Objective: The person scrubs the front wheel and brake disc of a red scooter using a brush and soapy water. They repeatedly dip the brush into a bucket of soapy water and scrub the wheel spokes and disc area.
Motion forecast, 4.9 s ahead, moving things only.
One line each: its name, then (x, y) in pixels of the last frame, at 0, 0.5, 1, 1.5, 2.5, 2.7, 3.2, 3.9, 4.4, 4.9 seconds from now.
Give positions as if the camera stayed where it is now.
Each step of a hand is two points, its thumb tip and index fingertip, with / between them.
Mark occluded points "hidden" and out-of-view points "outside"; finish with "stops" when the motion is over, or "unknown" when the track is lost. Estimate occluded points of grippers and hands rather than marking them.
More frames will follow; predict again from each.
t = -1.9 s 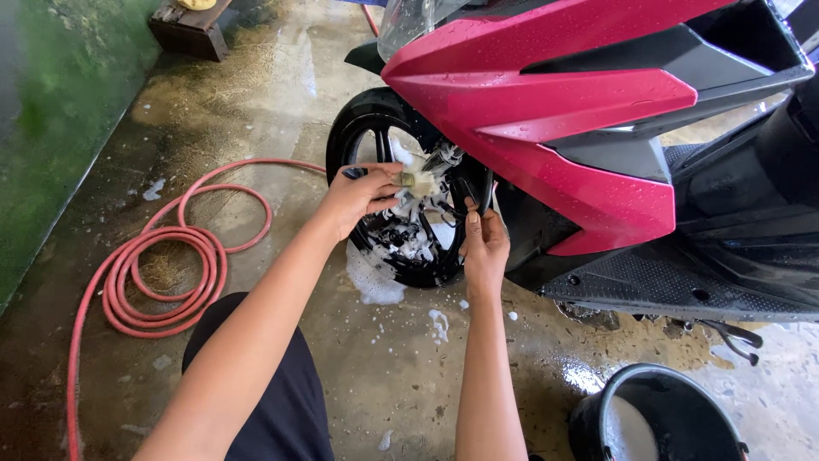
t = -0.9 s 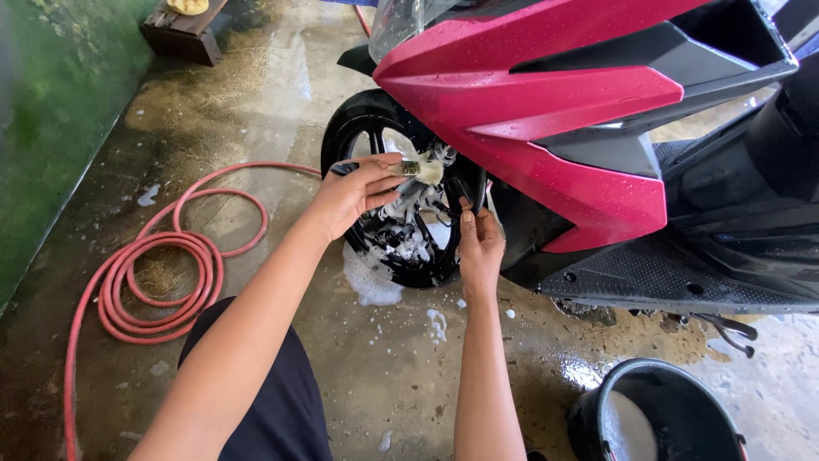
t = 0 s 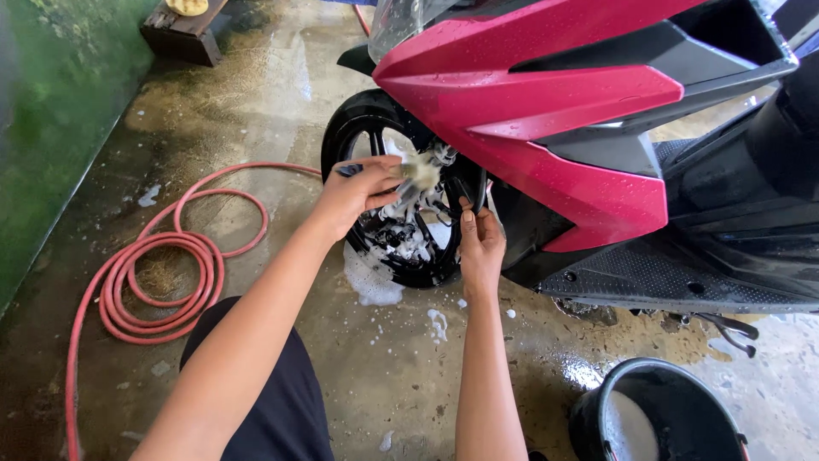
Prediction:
left hand: (389, 170)/(399, 159) (391, 178)/(401, 165) (393, 169)/(404, 154) (391, 174)/(402, 161) (398, 183)/(404, 169) (390, 172)/(398, 164) (388, 176)/(396, 166) (387, 170)/(396, 160) (391, 175)/(391, 162) (362, 144)/(388, 148)

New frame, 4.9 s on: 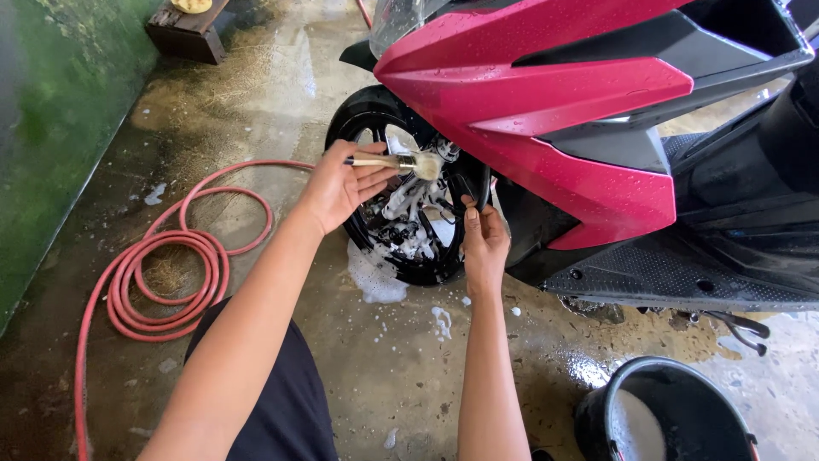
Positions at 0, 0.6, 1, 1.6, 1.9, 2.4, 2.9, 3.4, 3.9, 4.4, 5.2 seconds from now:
wooden-handled paintbrush with pale bristles: (392, 161) (388, 174) (385, 172) (386, 165) (390, 160) (387, 159) (390, 162) (387, 175) stops
left hand: (359, 141)/(386, 145) (382, 162)/(393, 159) (380, 159)/(388, 154) (377, 155)/(386, 149) (383, 147)/(392, 144) (375, 150)/(386, 143) (378, 155)/(389, 147) (383, 164)/(395, 160) (376, 164)/(386, 160) (382, 158)/(392, 157) (379, 160)/(392, 155)

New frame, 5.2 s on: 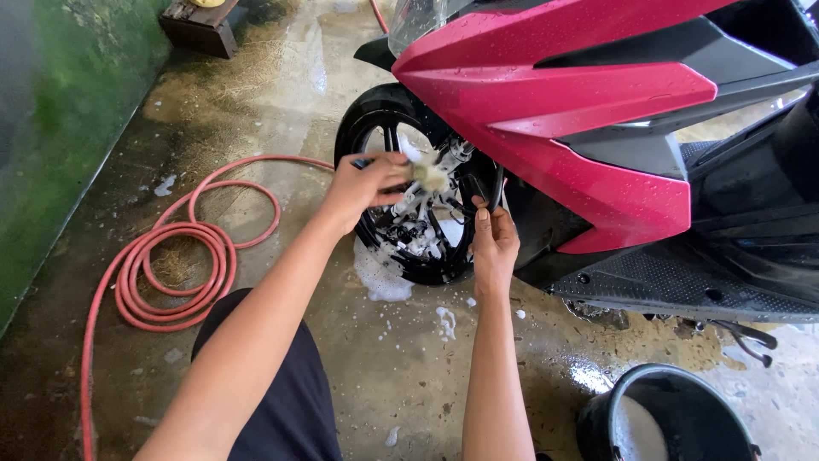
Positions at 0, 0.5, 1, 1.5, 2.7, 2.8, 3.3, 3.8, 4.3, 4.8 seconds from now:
wooden-handled paintbrush with pale bristles: (402, 170) (398, 179) (404, 167) (403, 166) (404, 176) (406, 168) (389, 151) (401, 162) (391, 166) (395, 168)
left hand: (394, 158)/(407, 154) (396, 167)/(404, 166) (400, 155)/(410, 151) (398, 155)/(406, 152) (401, 165)/(410, 161) (401, 156)/(411, 149) (383, 142)/(393, 137) (400, 151)/(405, 148) (387, 157)/(398, 153) (396, 157)/(406, 153)

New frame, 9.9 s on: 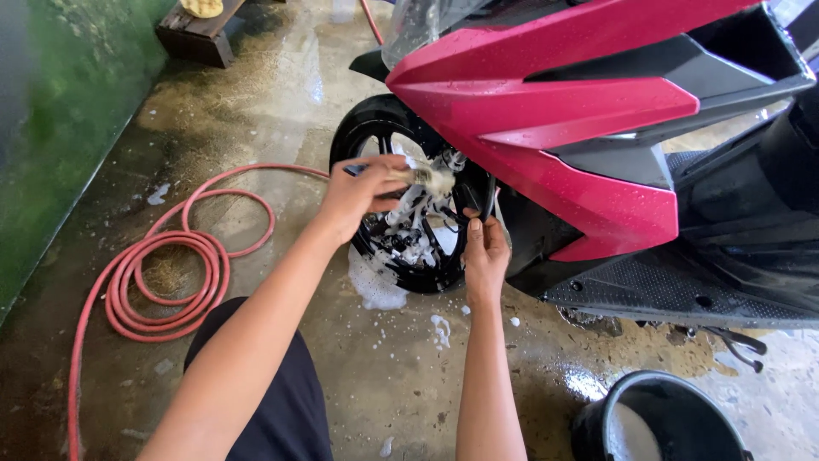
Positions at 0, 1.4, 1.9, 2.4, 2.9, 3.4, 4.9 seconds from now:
wooden-handled paintbrush with pale bristles: (399, 174) (382, 168) (393, 172) (392, 178) (396, 168) (389, 184) (395, 178)
left hand: (391, 168)/(403, 157) (370, 158)/(384, 153) (393, 165)/(399, 159) (390, 174)/(396, 167) (396, 166)/(402, 154) (388, 179)/(397, 174) (392, 174)/(401, 166)

